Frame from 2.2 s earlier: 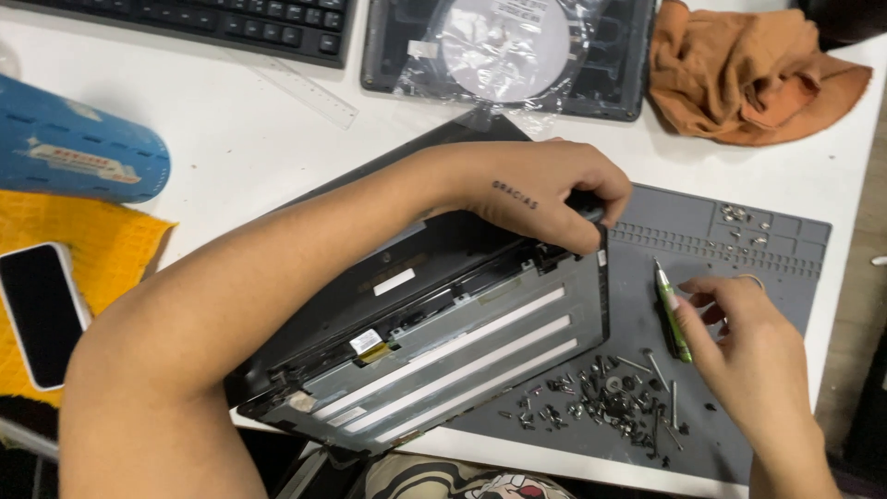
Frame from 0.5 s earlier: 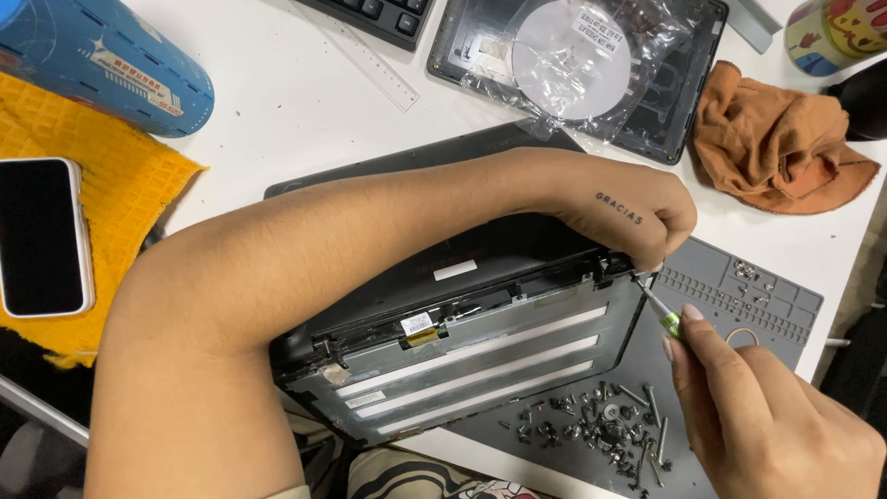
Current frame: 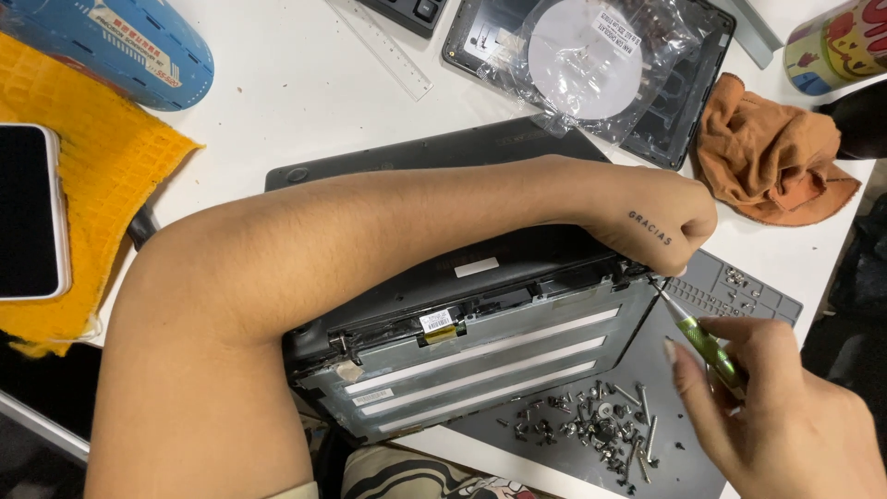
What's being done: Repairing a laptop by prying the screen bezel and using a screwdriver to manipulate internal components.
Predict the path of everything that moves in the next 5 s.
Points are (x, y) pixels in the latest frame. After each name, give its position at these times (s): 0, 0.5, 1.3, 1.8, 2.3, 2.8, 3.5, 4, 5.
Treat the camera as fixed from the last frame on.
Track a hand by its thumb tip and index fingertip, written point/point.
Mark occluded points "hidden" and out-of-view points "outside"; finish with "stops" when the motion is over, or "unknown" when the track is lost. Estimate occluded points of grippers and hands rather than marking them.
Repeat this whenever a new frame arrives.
black laptop with exposed screen back: (478, 298) (476, 306) (487, 310) (500, 328) (512, 333) (514, 331) (579, 354) (541, 334) (583, 376)
green-handled screwdriver: (704, 344) (692, 349) (734, 343) (760, 350) (721, 298) (743, 319) outside (776, 272) (737, 316)
left hand: (658, 245)/(666, 224) (642, 251)/(649, 258) (715, 292)/(686, 267) (851, 361)/(797, 322) (759, 469)/(712, 263) (344, 321)/(344, 277) (358, 389)/(360, 372) (399, 410)/(393, 388) (380, 466)/(378, 440)
right hand: (678, 365)/(722, 326) (680, 359)/(703, 342) (637, 326)/(698, 358) (662, 324)/(713, 357) (651, 276)/(683, 314) (671, 293)/(702, 326) (799, 290)/(831, 334) (700, 248)/(729, 285) (761, 260)/(754, 205)

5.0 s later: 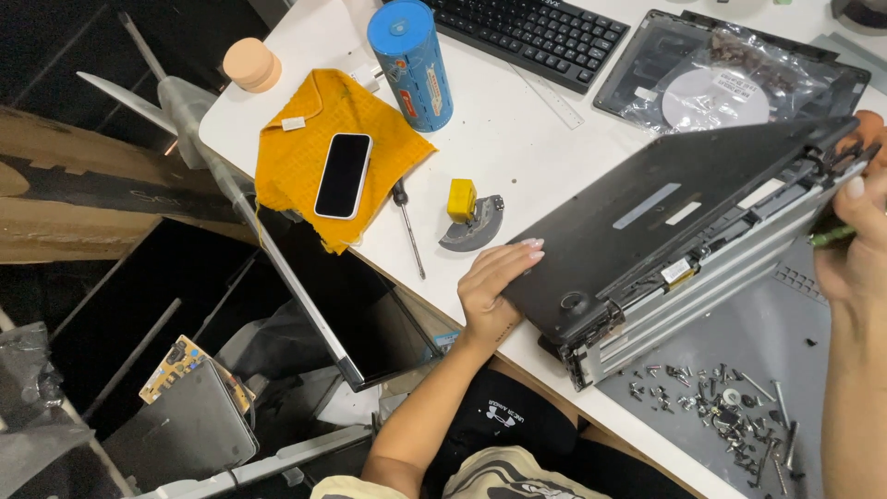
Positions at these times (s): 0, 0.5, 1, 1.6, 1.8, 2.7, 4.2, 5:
black laptop with exposed screen back: (686, 249) (691, 278) (690, 294) (671, 294) (667, 288) (681, 289) (706, 223) (683, 272)
green-handled screwdriver: (836, 234) (881, 160) (831, 188) (828, 188) (802, 162) (820, 187) outside outside
left hand: (537, 276)/(539, 257) (528, 287)/(546, 272) (525, 305)/(549, 300) (523, 310)/(525, 299) (529, 313)/(527, 298) (534, 304)/(543, 287) (598, 200)/(606, 161) (587, 230)/(600, 195)
right hand: (842, 177)/(842, 151) (802, 162)/(863, 186) (764, 201)/(837, 213) (763, 198)/(829, 215) (739, 177)/(808, 191) (758, 197)/(824, 215) outside outside/(886, 365)

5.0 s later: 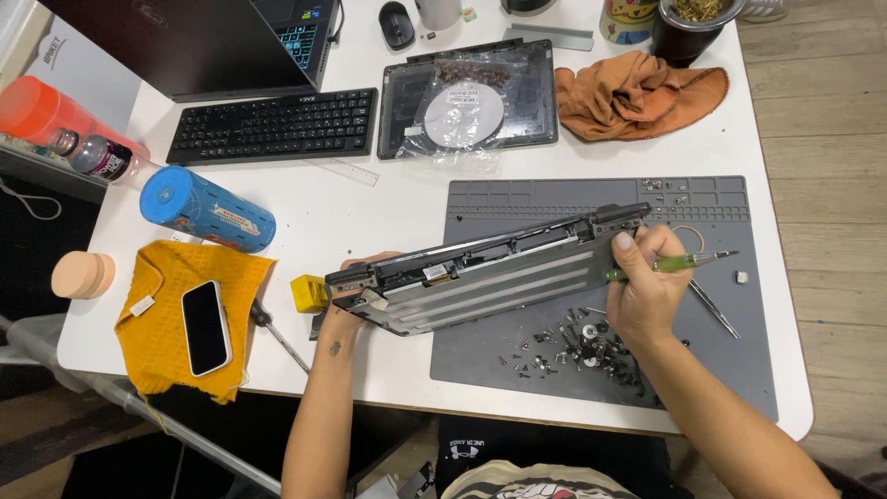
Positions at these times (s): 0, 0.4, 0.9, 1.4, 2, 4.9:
black laptop with exposed screen back: (488, 274) (487, 268) (506, 264) (502, 277) (489, 296) (558, 351)
green-handled screwdriver: (674, 263) (667, 260) (674, 261) (690, 241) (673, 259) hidden
left hand: (412, 276)/(406, 243) (406, 278)/(403, 245) (304, 313)/(302, 293) (329, 302)/(306, 282) (351, 272)/(364, 260) (378, 332)/(384, 312)
right hand: (628, 231)/(645, 271) (620, 226)/(639, 269) (622, 224)/(646, 268) (658, 198)/(644, 232) (620, 224)/(647, 276) (729, 356)/(722, 329)

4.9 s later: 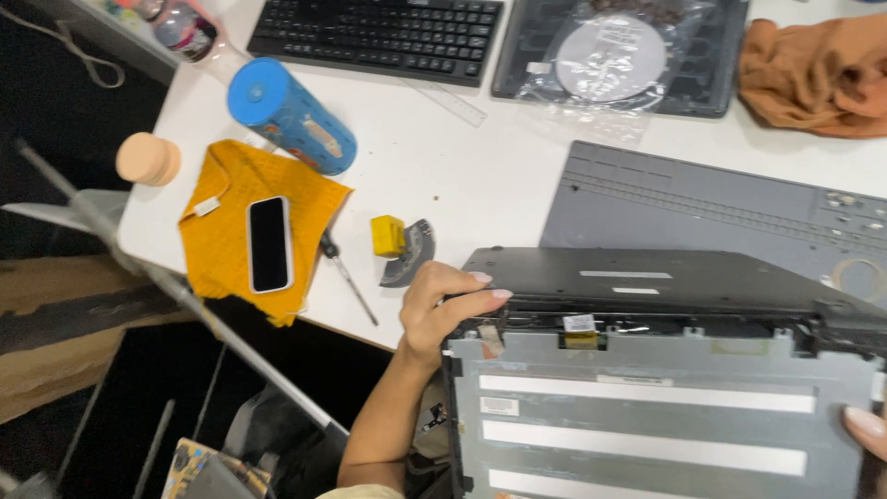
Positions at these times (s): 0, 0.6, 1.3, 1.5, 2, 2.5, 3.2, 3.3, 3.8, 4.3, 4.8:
black laptop with exposed screen back: (665, 367) (620, 355) (605, 338) (606, 344) (618, 353) (641, 363) (621, 370) (615, 353) (625, 246) (616, 251) (657, 280)
green-handled screwdriver: hidden (862, 389) (848, 377) (865, 371) outside outside outside outside outside outside outside
left hand: (492, 315)/(501, 291) (482, 309)/(493, 294) (507, 311)/(492, 272) (507, 302)/(500, 258) (500, 293)/(486, 234) (501, 292)/(500, 261) (473, 324)/(475, 302) (475, 320)/(470, 291) (483, 246)/(473, 213) (435, 266)/(486, 222) (565, 256)/(560, 203)
right hand: (851, 414)/(845, 379) (785, 405)/(774, 349) (761, 387)/(797, 346) (774, 381)/(787, 321) (817, 358)/(783, 328) (860, 351)/(861, 323) (844, 352)/outside (837, 321)/outside (798, 200)/(863, 230) (796, 208)/(866, 241) (798, 225)/(878, 260)

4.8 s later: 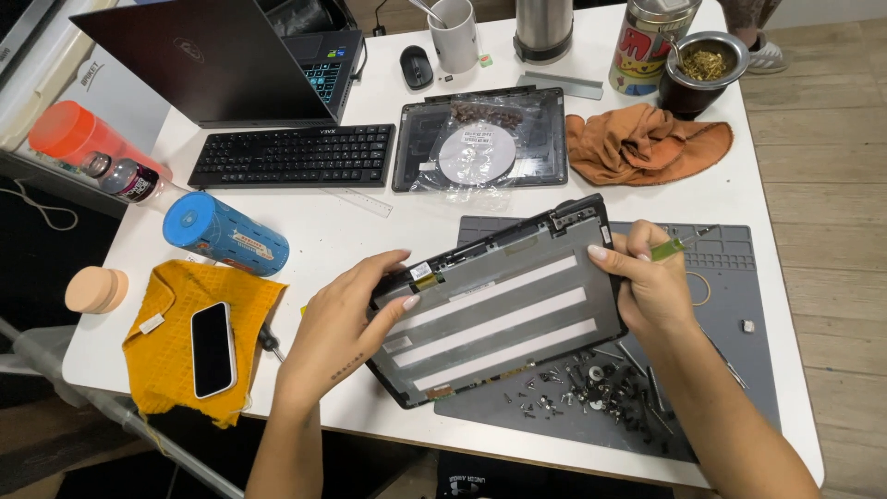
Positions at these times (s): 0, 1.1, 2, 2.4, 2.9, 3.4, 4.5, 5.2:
black laptop with exposed screen back: (496, 305) (521, 276) (484, 256) (472, 249) (478, 231) (508, 225) (490, 216) (477, 226)
green-handled screwdriver: (667, 248) (657, 247) (626, 188) (629, 201) (651, 202) (650, 206) (653, 242) (664, 249)
left hand: (410, 296)/(406, 260) (436, 295)/(437, 276) (429, 256)/(427, 230) (512, 239)/(499, 199) (570, 207)/(566, 189) (569, 217)/(581, 198) (569, 223)/(570, 213) (576, 218)/(557, 219)
right hand: (594, 249)/(647, 264) (624, 210)/(627, 246) (579, 185)/(583, 198) (592, 176)/(591, 207) (588, 204)/(636, 224) (590, 203)/(635, 230) (581, 255)/(636, 255) (599, 267)/(637, 263)

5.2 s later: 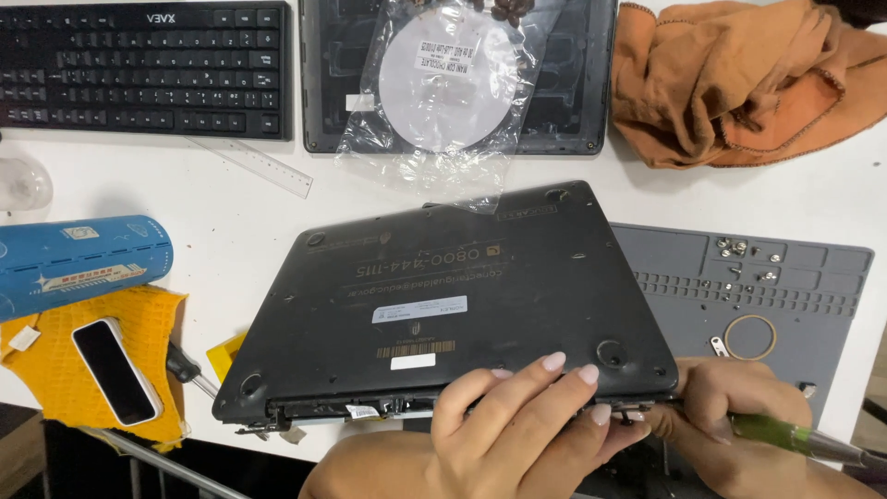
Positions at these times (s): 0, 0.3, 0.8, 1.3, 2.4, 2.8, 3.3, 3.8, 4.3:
black laptop with exposed screen back: (446, 319) (457, 317) (468, 304) (455, 288) (458, 333) (456, 317) (458, 308) (456, 314) (450, 316)
green-handled screwdriver: (776, 434) (771, 457) (762, 441) (756, 410) (757, 418) (751, 420) (710, 443) (673, 460) (648, 437)
left hand: (639, 417)/(600, 419) (613, 396)/(611, 413) (634, 385)/(638, 359) (636, 363)/(617, 319) (595, 390)/(622, 326) (584, 393)/(607, 333) (591, 398)/(610, 343) (595, 398)/(618, 346) (597, 399)/(618, 345)
right hand: (645, 406)/(718, 439) (634, 422)/(678, 419) (639, 398)/(737, 434) (633, 366)/(707, 405) (635, 382)/(724, 414) (632, 378)/(725, 420) (698, 449)/(715, 432) (684, 496)/(692, 450) (656, 475)/(680, 481)

